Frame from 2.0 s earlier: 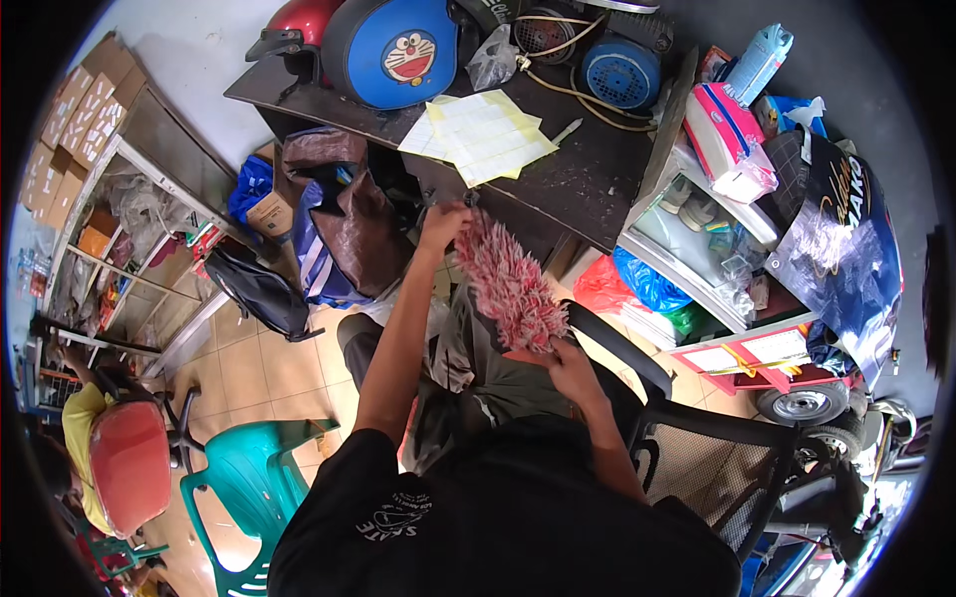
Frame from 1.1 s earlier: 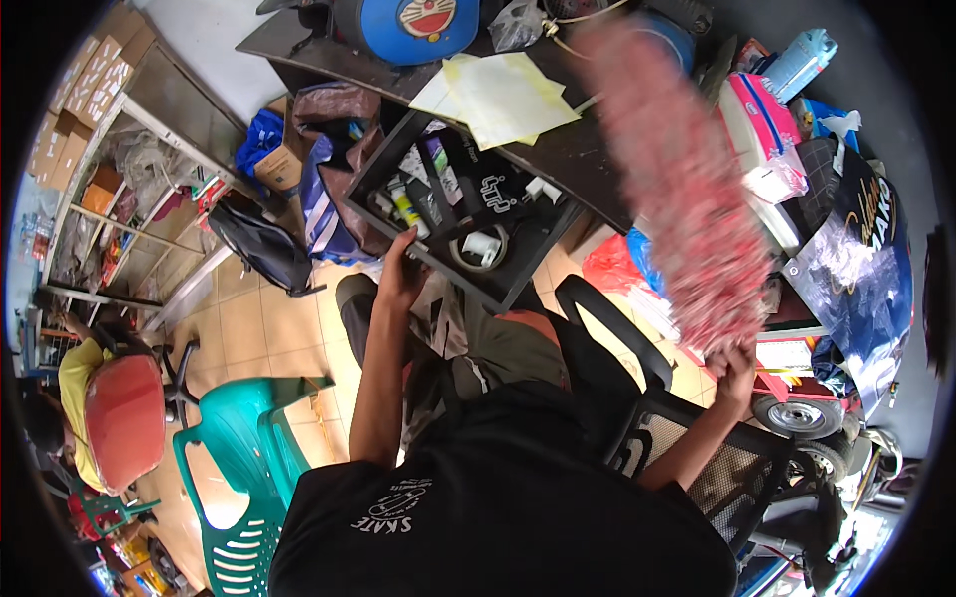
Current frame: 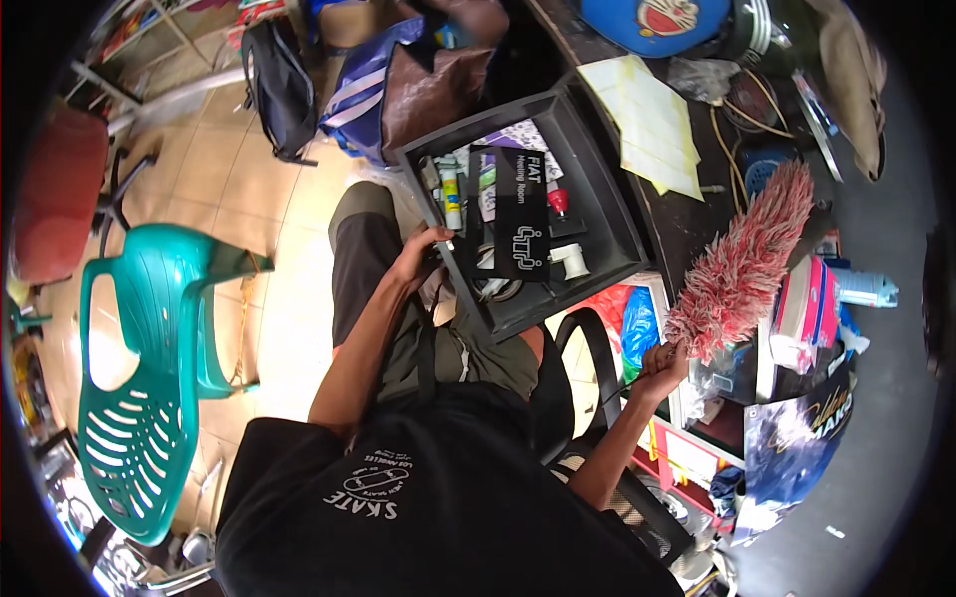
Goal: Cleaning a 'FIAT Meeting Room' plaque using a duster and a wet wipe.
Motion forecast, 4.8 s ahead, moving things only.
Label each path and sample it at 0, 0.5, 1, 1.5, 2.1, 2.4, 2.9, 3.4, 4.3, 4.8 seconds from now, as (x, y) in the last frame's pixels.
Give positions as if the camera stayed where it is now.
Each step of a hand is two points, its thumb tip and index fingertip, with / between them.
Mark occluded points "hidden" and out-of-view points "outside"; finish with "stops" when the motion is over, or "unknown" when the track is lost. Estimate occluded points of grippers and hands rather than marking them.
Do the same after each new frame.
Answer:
black desk drawer: (520, 212) (526, 212) (515, 204) (524, 202) (527, 187) (540, 194) (538, 191) (551, 193) stops
small light green lighter: (488, 201) (488, 201) (488, 201) (488, 201) (488, 201) (488, 201) (488, 201) (488, 201) (530, 159) (551, 139)
left hand: (444, 234)/(450, 228) (453, 230)/(457, 221) (434, 227)/(445, 233) (435, 219)/(441, 227) (433, 185)/(442, 188) (475, 197)/(482, 199) (484, 187)/(451, 172) (553, 237)/(527, 177) (509, 163)/(516, 131) (516, 153)/(520, 125)
right hand: (688, 341)/(671, 358) (699, 331)/(665, 344) (685, 307)/(660, 308) (676, 307)/(653, 322) (676, 304)/(649, 324) (674, 308)/(645, 328) (668, 302)/(641, 322) stops

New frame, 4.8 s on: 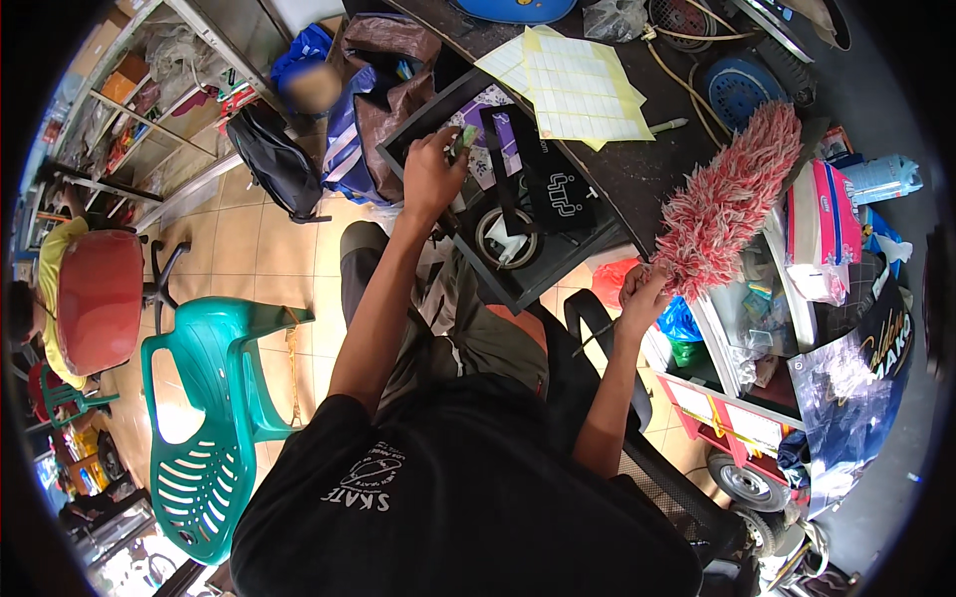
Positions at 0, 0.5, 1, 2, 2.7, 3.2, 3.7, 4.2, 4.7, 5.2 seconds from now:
black FIAT Meeting Room plaque: (539, 170) (539, 176) (547, 171) (521, 172) (513, 167) (511, 168) (514, 178) (542, 163) (567, 169) (545, 181)
small light green lighter: (466, 139) (464, 163) stops
left hand: (466, 161)/(462, 133) (481, 233)/(506, 207) (528, 219)/(546, 181) (552, 245)/(572, 227) (566, 239)/(572, 214) (554, 205)/(558, 201) (516, 230)/(476, 177) (597, 266)/(578, 197) (602, 266)/(593, 199) (530, 235)/(537, 209)
right hand: (661, 261)/(642, 284) (662, 259)/(638, 285) (664, 260)/(635, 259) (662, 261)/(634, 260) (661, 260)/(640, 285) (663, 260)/(642, 288) (662, 261)/(641, 282) (665, 258)/(644, 284) (667, 259)/(648, 279) (664, 260)/(642, 284)

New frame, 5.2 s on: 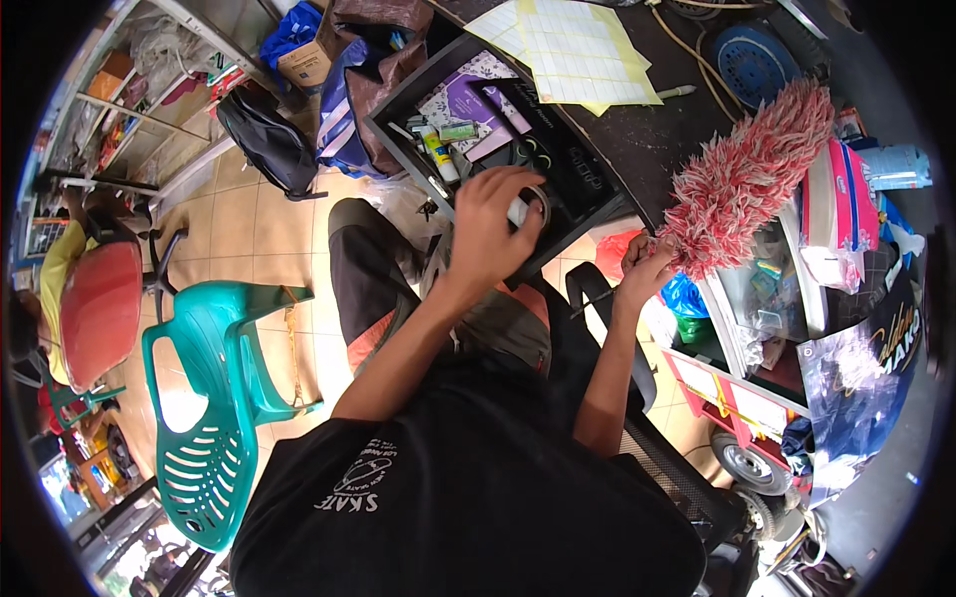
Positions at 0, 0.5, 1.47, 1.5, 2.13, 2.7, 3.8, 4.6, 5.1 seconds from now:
black FIAT Meeting Room plaque: (550, 146) (550, 146) (550, 146) (550, 146) (550, 146) (535, 155) (335, 215) (373, 174) (358, 162)
left hand: (529, 207)/(536, 179) (466, 199)/(450, 175) (418, 144)/(425, 127) (415, 144)/(425, 125) (450, 168)/(433, 144) (509, 160)/(511, 142) (355, 178)/(372, 171) (350, 175)/(357, 172) (323, 169)/(355, 135)
right hand: (672, 234)/(648, 259) (665, 237)/(642, 258) (662, 238)/(636, 254) (661, 238)/(635, 254) (667, 238)/(639, 241) (667, 239)/(643, 244) (673, 235)/(649, 227) (672, 232)/(644, 237) (669, 229)/(650, 246)

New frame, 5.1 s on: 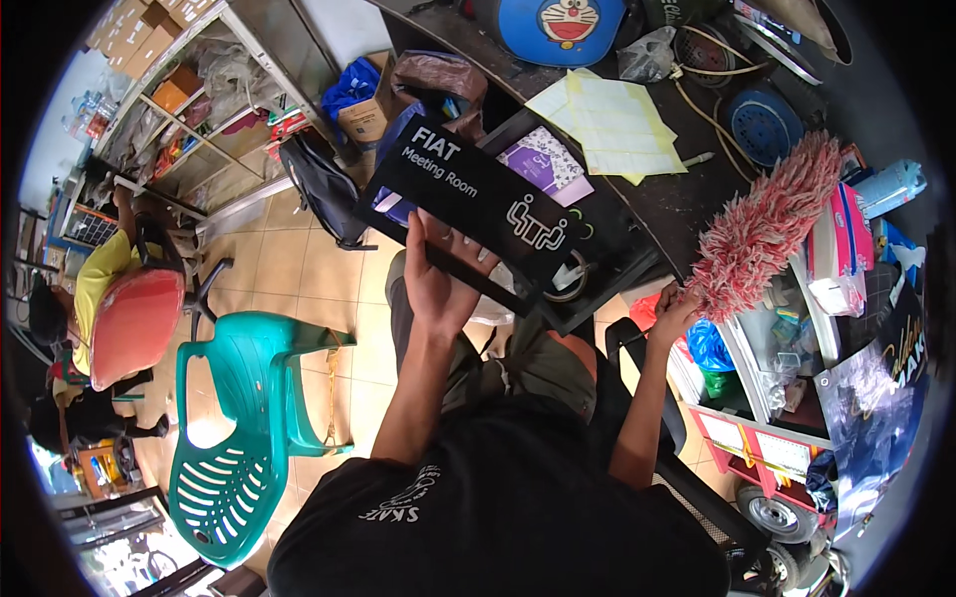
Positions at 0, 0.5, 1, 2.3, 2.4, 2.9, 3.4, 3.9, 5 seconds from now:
red and white fluffy duster: (762, 230) (749, 248) (451, 237) (407, 250) (363, 332) (367, 291) (427, 214) (393, 269) (548, 232)
black FIAT Meeting Room plaque: (469, 210) (399, 208) (352, 257) (333, 316) (327, 282) (338, 278) (369, 277) (367, 256) (404, 276)
left hand: (409, 216)/(441, 191) (319, 260)/(386, 185) (303, 266)/(330, 218) (290, 297)/(328, 237) (289, 301)/(324, 240) (291, 274)/(333, 223) (299, 287)/(345, 252) (298, 274)/(341, 231) (352, 277)/(370, 240)
right hand: (696, 286)/(679, 303) (683, 323)/(669, 327) (538, 349)/(543, 305) (473, 338)/(470, 325) (461, 359)/(456, 345) (447, 347)/(440, 330) (458, 305)/(455, 288) (474, 337)/(465, 319) (770, 234)/(777, 226)

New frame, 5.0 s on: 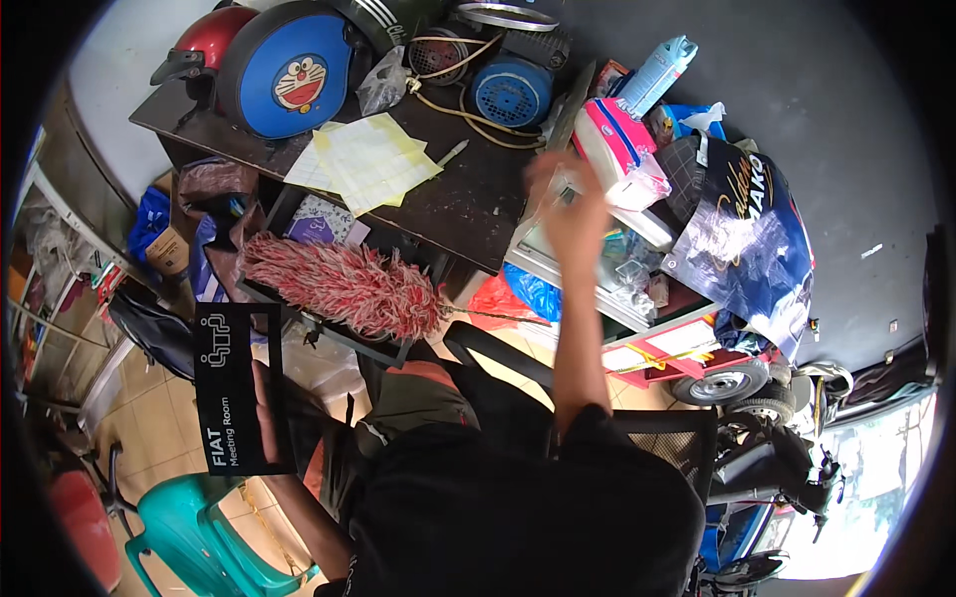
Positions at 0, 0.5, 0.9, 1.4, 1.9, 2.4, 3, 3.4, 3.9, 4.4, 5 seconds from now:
black FIAT Meeting Room plaque: (243, 388) (245, 392) (276, 380) (279, 399) (271, 376) (270, 423) (272, 401) (251, 436) (265, 398) (263, 408) (283, 442)
white wet wipe: hidden (678, 129) (289, 394) (224, 360) (237, 462) (207, 348) (192, 365) (233, 400) (241, 448) (264, 482) (231, 465)
left hand: (208, 410)/(205, 369) (209, 413)/(211, 367) (209, 391)/(235, 342) (241, 417)/(250, 379) (216, 393)/(235, 357) (208, 413)/(222, 360) (231, 416)/(212, 382) (191, 398)/(211, 374) (208, 385)/(231, 350) (196, 381)/(209, 354) (233, 420)/(243, 383)
right hand: (536, 179)/(541, 169) (696, 146)/(710, 138) (349, 368)/(343, 333) (269, 430)/(232, 379) (300, 509)/(234, 421) (250, 437)/(215, 349) (239, 435)/(201, 366) (261, 420)/(234, 416) (263, 456)/(247, 458) (280, 483)/(267, 488) (244, 476)/(219, 447)

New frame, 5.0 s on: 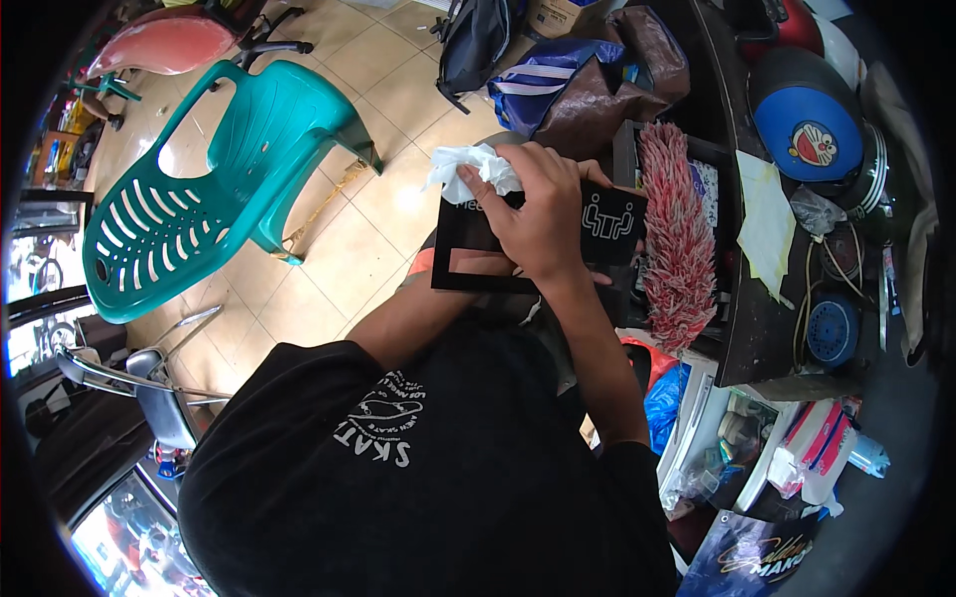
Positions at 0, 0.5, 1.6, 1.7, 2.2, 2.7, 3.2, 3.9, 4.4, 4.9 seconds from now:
black FIAT Meeting Room plaque: (538, 236) (533, 250) (484, 220) (441, 193) (233, 225) (118, 221) (163, 165) hidden hidden hidden
white wet wipe: (471, 170) (470, 170) (551, 119) (619, 149) (322, 231) (201, 258) (500, 119) (580, 176) (583, 165) (581, 162)
left hand: (545, 169)/(586, 171) (555, 193)/(578, 196) (504, 158)/(544, 154) (475, 120)/(532, 128) (173, 170)/(207, 120) (151, 314)/(159, 280) (147, 259)/(163, 229) (76, 433)/(74, 423) (102, 545)/(98, 537) unknown
right hand: (462, 190)/(489, 151) (458, 185)/(478, 169) (563, 125)/(567, 108) (618, 137)/(614, 114) (285, 208)/(288, 219) (169, 242)/(178, 250) (479, 102)/(493, 115) (572, 182)/(600, 160) (576, 171)/(590, 152) (572, 169)/(589, 151)

